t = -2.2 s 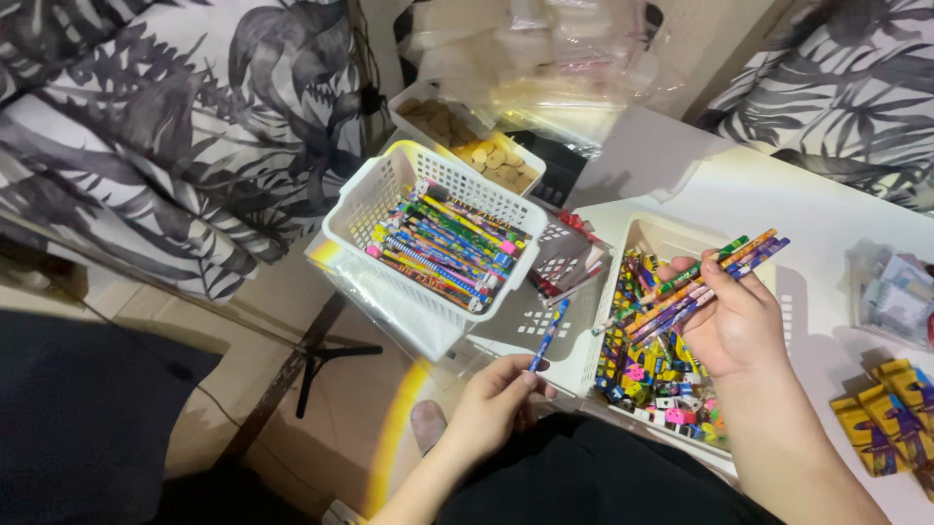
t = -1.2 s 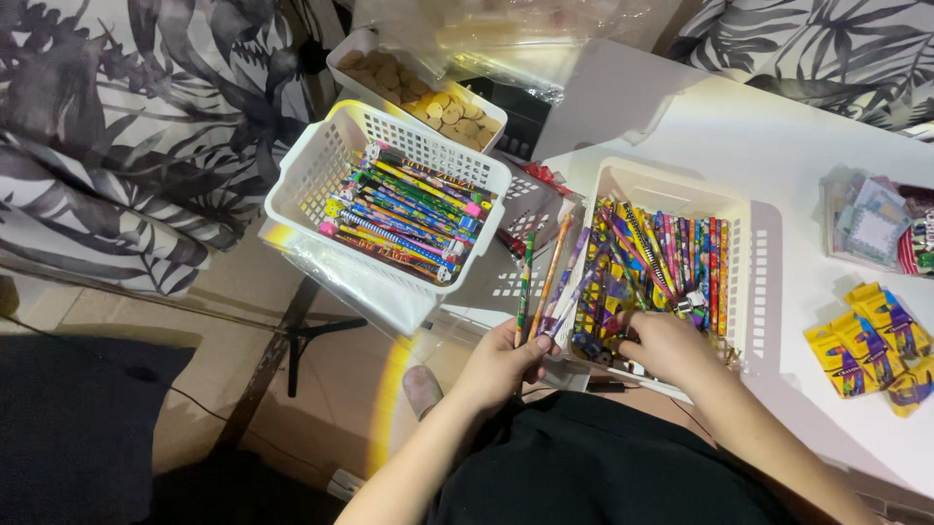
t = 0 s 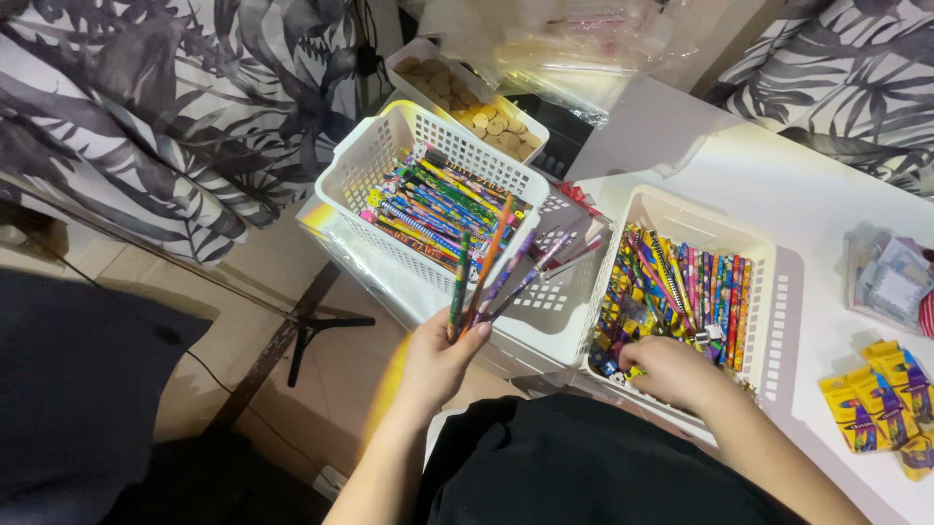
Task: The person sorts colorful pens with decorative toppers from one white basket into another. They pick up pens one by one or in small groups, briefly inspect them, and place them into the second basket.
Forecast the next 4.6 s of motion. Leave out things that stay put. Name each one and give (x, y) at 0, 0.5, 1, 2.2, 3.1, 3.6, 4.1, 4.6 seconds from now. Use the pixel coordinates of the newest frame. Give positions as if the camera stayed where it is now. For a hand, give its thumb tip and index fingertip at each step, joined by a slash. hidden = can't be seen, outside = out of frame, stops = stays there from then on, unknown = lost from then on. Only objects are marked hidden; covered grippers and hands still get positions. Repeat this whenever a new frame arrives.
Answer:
green patterned pencil: (460, 286) (504, 307) (534, 319) (558, 332) (534, 342) (494, 350) (219, 280) (259, 279)
orange patterned pencil: (487, 262) (532, 290) (568, 307) (590, 316) (574, 311) (518, 311) (212, 255) (266, 254)
purple patterned pencil: (525, 281) (560, 315) (596, 332) (612, 339) (586, 334) (524, 313) (501, 183) (455, 221)
purple patterned pencil: (504, 276) (550, 309) (581, 327) (604, 338) (577, 337) (533, 337) (231, 256) (279, 257)
yellow pencil topper: hidden (660, 294) (649, 304) (680, 307) (647, 305) (587, 279) (556, 191) (488, 242)
left hand: (492, 325)/(484, 324) (513, 352)/(497, 361) (541, 365)/(533, 370) (555, 372)/(539, 380) (528, 371)/(526, 367) (459, 358)/(471, 336) (267, 291)/(284, 288) (301, 296)/(318, 293)
right hand: (632, 382)/(623, 371) (664, 302)/(660, 283) (666, 311)/(655, 284) (692, 316)/(697, 308) (659, 312)/(658, 311) (608, 285)/(599, 276) (561, 207)/(568, 182) (515, 247)/(509, 243)

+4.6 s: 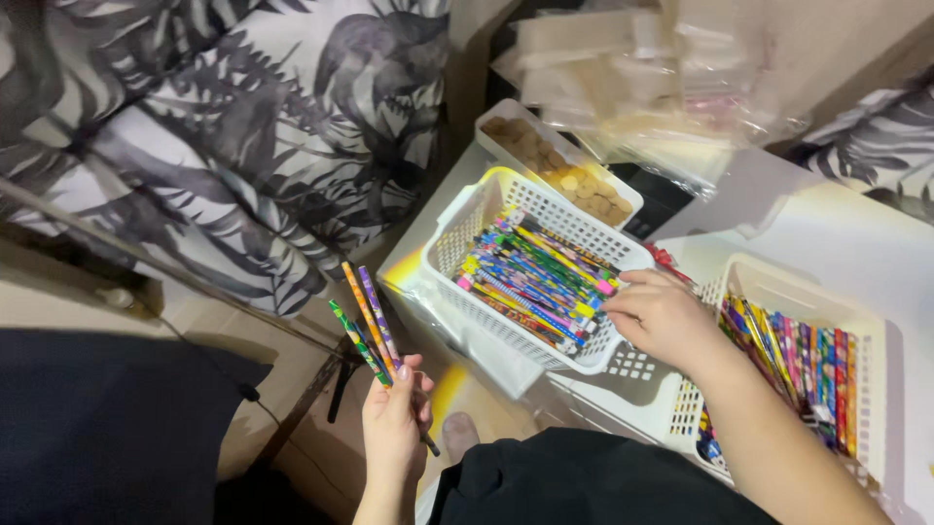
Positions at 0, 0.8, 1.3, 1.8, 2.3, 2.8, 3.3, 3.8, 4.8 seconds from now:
green patterned pencil: (362, 347) (641, 371) (653, 382) (664, 393) (648, 408) (574, 383) (341, 362) (367, 356) (615, 385)
orange patterned pencil: (369, 321) (673, 369) (689, 381) (704, 392) (680, 403) (609, 375) (365, 332) (392, 328) (673, 397)
purple patterned pencil: (381, 324) (723, 394) (741, 419) (746, 422) (709, 427) (636, 408) (557, 269) (523, 311) (528, 305)
blue patterned pencil: hidden hidden hidden hidden hidden hidden (362, 376) (386, 371) (615, 401)
pink flower pencil topper: hidden hidden (759, 431) (780, 395) (754, 398) (686, 383) (613, 297) (578, 329) (580, 327)
left hand: (404, 366)/(417, 361) (664, 431)/(661, 427) (676, 441)/(671, 437) (672, 443)/(673, 436) (635, 448)/(622, 453) (573, 431)/(571, 427) (392, 384)/(394, 364) (411, 379)/(419, 365) (629, 429)/(627, 416)
right hand: (613, 315)/(604, 309) (748, 453)/(727, 440) (756, 449)/(748, 440) (779, 409)/(786, 384) (766, 400)/(756, 377) (695, 386)/(683, 364) (622, 305)/(626, 293) (586, 336)/(586, 338) (718, 433)/(711, 428)

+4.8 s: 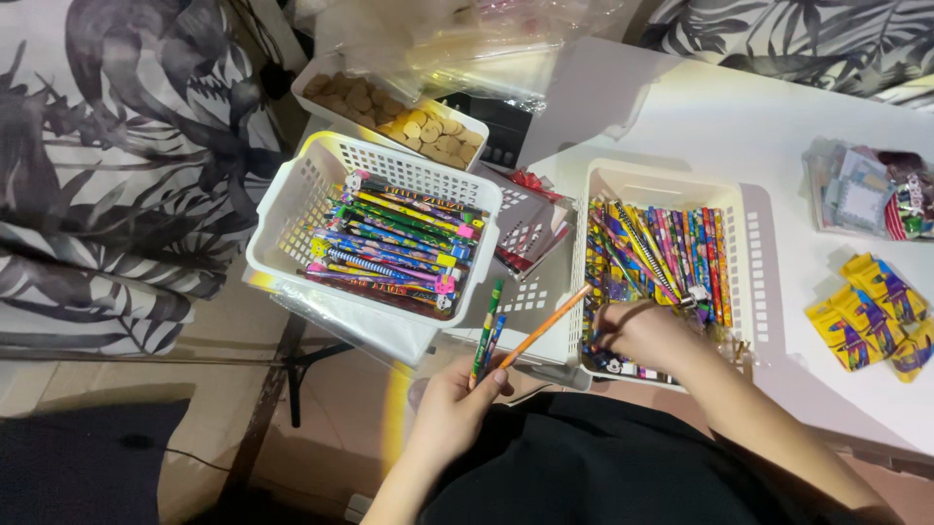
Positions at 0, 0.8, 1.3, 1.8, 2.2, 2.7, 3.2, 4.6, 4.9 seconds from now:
green patterned pencil: (486, 334) (491, 350) (494, 367) (434, 364) (217, 372) (249, 358) (268, 356) (515, 355) (509, 369)
orange patterned pencil: (541, 330) (534, 342) (515, 352) (465, 343) (416, 245) (384, 278) hidden hidden hidden
blue patterned pencil: (489, 350) hidden hidden hidden hidden (265, 372) (280, 367) (528, 373) (523, 381)
blue pencil topper: hidden (595, 294) (576, 307) (527, 292) (493, 238) (450, 278) hidden hidden hidden
left hand: (502, 374)/(506, 360) (486, 393)/(495, 388) (450, 414)/(465, 381) (412, 407)/(421, 377) (258, 405)/(268, 374) (287, 389)/(297, 363) (299, 387)/(318, 363) (509, 407)/(507, 411) (499, 421)/(499, 423)
right hand: (601, 347)/(598, 343) (606, 297)/(596, 274) (585, 311)/(577, 289) (532, 300)/(520, 273) (495, 242)/(497, 222) (452, 283)/(452, 269) (452, 299)/(453, 303) (577, 325)/(566, 310) (558, 336)/(552, 321)

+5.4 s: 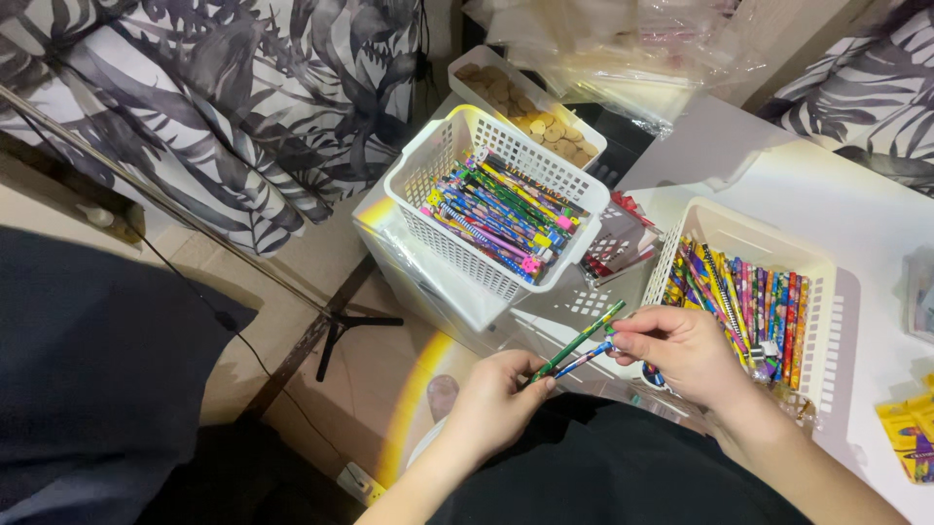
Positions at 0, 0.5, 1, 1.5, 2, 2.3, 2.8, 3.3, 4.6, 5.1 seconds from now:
green patterned pencil: (578, 341) (568, 314) (313, 255) (335, 263) (500, 266) (574, 316) (616, 332) (596, 315) (517, 181) (515, 198)
blue patterned pencil: (578, 363) (565, 341) (490, 216) (493, 223) hidden hidden hidden hidden hidden hidden
white and green pencil topper: (614, 341) (598, 321) (544, 233) hidden hidden hidden hidden hidden hidden hidden
green pencil topper: hidden hidden hidden hidden hidden hidden (653, 305) (635, 284) (577, 203) (567, 228)
left hand: (549, 382)/(547, 386) (542, 356)/(536, 358) (339, 297)/(350, 286) (357, 304)/(367, 293) (479, 300)/(496, 294) (547, 339)/(558, 327) (574, 364)/(586, 346) (553, 351)/(561, 330) (446, 199)/(442, 174) (464, 192)/(452, 156)
right hand: (618, 343)/(613, 332) (604, 325)/(601, 308) (544, 238)/(548, 226) (540, 262)/(542, 249) (697, 315)/(693, 302) (668, 333)/(663, 334) (654, 321)/(662, 303) (650, 287)/(648, 276) (575, 213)/(584, 193) (551, 243)/(554, 237)

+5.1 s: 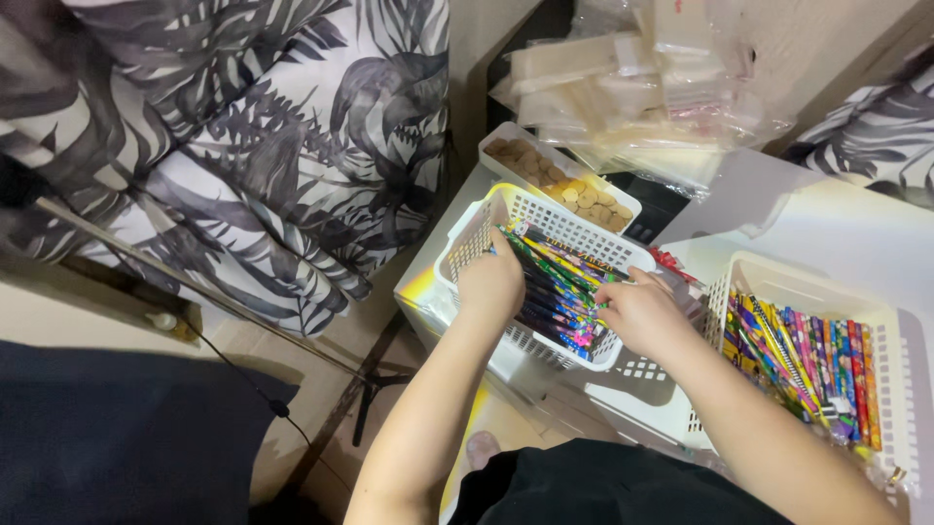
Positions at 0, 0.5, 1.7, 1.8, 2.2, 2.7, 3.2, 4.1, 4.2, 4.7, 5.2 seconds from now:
bunch of striped, yellow and pink pencils: hidden hidden (763, 353) (764, 345) (809, 335) (725, 395) (720, 430) (735, 402) (729, 399) (692, 396) (658, 381)
yellow patterned pencil: hidden hidden hidden hidden hidden hidden hidden (770, 416) (765, 411) (721, 408) (679, 390)
pink pencil topper: hidden hidden hidden hidden hidden hidden hidden (800, 396) (799, 378) (748, 371) (694, 362)
left hand: (505, 269)/(490, 234) (561, 272)/(526, 227) (612, 293)/(596, 234) (663, 305)/(654, 257) (808, 431)/(787, 388) (744, 383)/(749, 378) (750, 422)/(743, 414) (780, 427)/(760, 430) (773, 426)/(753, 431) (734, 419)/(719, 418) (696, 403)/(687, 406)
right hand: (596, 313)/(598, 306) (605, 310)/(597, 304) (785, 397)/(784, 362) (788, 401)/(786, 370) (840, 393)/(833, 369) (826, 471)/(799, 449) (812, 487)/(799, 467) (801, 401)/(780, 373) (798, 379)/(787, 360) (748, 362)/(752, 363) (698, 363)/(706, 359)

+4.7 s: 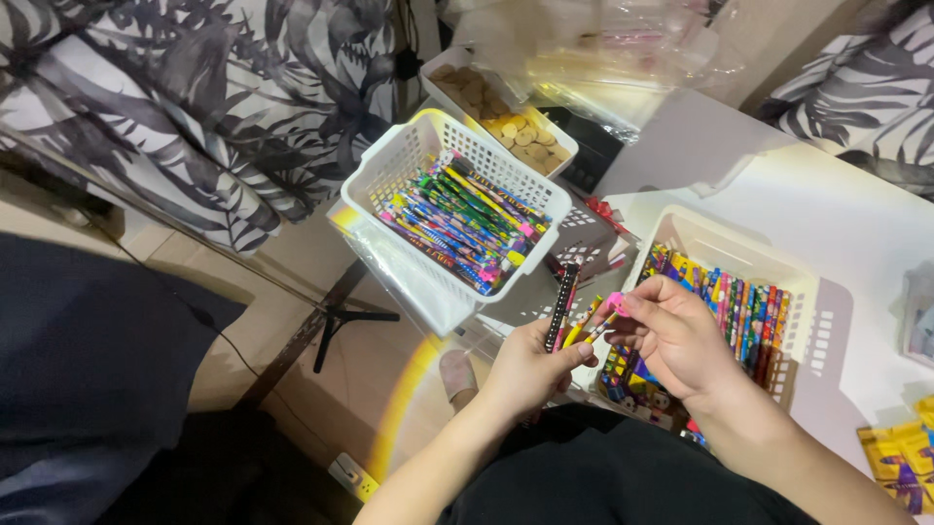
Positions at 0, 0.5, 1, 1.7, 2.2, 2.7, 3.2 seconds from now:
bunch of striped, yellow and pink pencils: (562, 324) (532, 307) (362, 287) (356, 300) (472, 320) (545, 374) (576, 370)
yellow patterned pencil: (591, 338) (556, 319) (534, 194) (503, 189) (492, 182) stops
pink pencil topper: (619, 303) (574, 293) (604, 149) (566, 191) (545, 213) stops
black and white pencil topper: hidden hidden hidden hidden hidden (664, 395) (673, 368)
left hand: (594, 347)/(584, 347) (562, 330)/(555, 332) (366, 264)/(383, 252) (359, 274)/(373, 258) (484, 302)/(503, 285) (563, 362)/(558, 351) (604, 383)/(595, 383)
right hand: (623, 296)/(628, 298) (580, 294)/(590, 292) (600, 156)/(605, 135) (540, 208)/(533, 213) (661, 286)/(654, 277) (673, 407)/(659, 389) (677, 383)/(664, 365)

